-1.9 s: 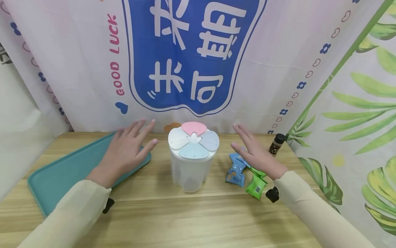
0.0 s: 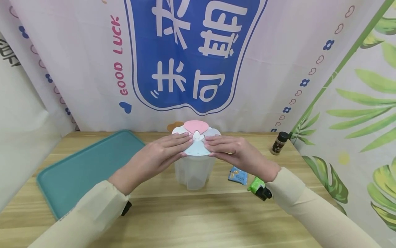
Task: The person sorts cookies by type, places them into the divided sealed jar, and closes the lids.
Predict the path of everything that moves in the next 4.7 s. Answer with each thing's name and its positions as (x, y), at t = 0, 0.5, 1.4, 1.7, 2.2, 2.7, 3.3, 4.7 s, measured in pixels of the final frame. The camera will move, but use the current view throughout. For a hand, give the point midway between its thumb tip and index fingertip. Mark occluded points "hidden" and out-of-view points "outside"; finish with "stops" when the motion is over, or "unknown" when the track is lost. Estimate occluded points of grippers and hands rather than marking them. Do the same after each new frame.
pale teal jar lid flap: (197, 149) (197, 144) (199, 134) stops
blue cookie packet: (238, 176) (238, 176) (238, 176) (238, 176) (238, 176) (238, 176) (238, 177) (238, 167)
left hand: (184, 151) (185, 148) (184, 142) stops
right hand: (204, 153) (204, 147) (205, 132) (205, 131) (205, 130) (215, 128) (228, 168) (228, 164)

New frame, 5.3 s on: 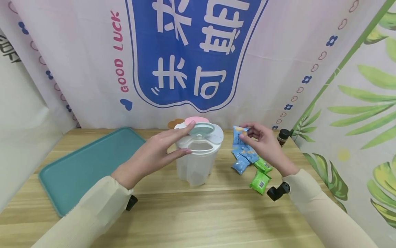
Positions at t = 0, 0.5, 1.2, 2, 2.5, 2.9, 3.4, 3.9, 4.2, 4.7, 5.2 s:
blue cookie packet: (240, 135) (230, 128) (207, 136) (197, 147) (197, 148) stops
right hand: (234, 132) (227, 122) (203, 134) (198, 149) (197, 149) (197, 150) (204, 144) (230, 142) (240, 147) (242, 153) (242, 151)

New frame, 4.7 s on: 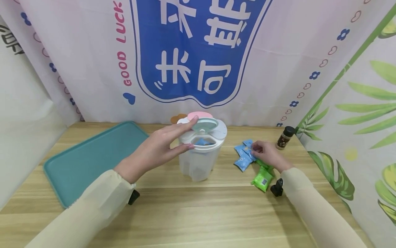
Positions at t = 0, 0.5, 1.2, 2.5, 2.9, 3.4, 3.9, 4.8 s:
blue cookie packet: (251, 154) (250, 153) (254, 150) (213, 131) (207, 137) (204, 141) stops
right hand: (245, 149) (245, 148) (249, 145) (218, 127) (209, 134) (206, 143) (205, 143) (215, 136)

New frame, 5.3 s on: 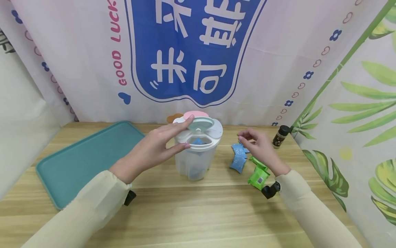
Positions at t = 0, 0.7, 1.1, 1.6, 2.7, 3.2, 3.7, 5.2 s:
blue cookie packet: (238, 163) (237, 164) (237, 164) (240, 163) (242, 129) (224, 125) (204, 134) (197, 166)
right hand: (232, 137) (233, 159) (231, 161) (234, 159) (241, 126) (226, 123) (207, 131) (200, 141)

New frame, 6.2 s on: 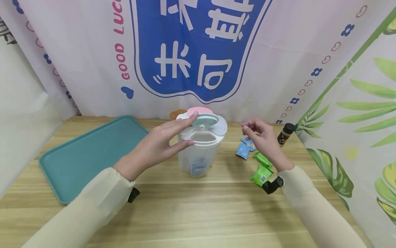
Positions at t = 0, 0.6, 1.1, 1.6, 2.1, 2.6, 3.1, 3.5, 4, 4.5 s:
blue cookie packet: (243, 151) (243, 151) (243, 151) (245, 148) (243, 144) (242, 130) (238, 116) (216, 124) (206, 134) (199, 165)
right hand: (237, 128) (241, 145) (239, 148) (240, 147) (240, 140) (241, 126) (240, 113) (220, 122) (207, 132) (206, 141)

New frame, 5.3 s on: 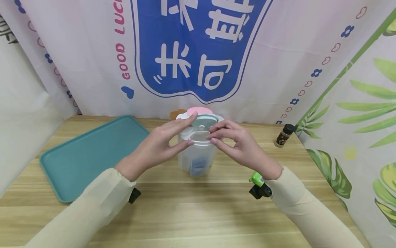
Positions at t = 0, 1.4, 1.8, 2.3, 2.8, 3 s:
right hand: (206, 141) (244, 138) (242, 139) (243, 141) (244, 137) (244, 133)

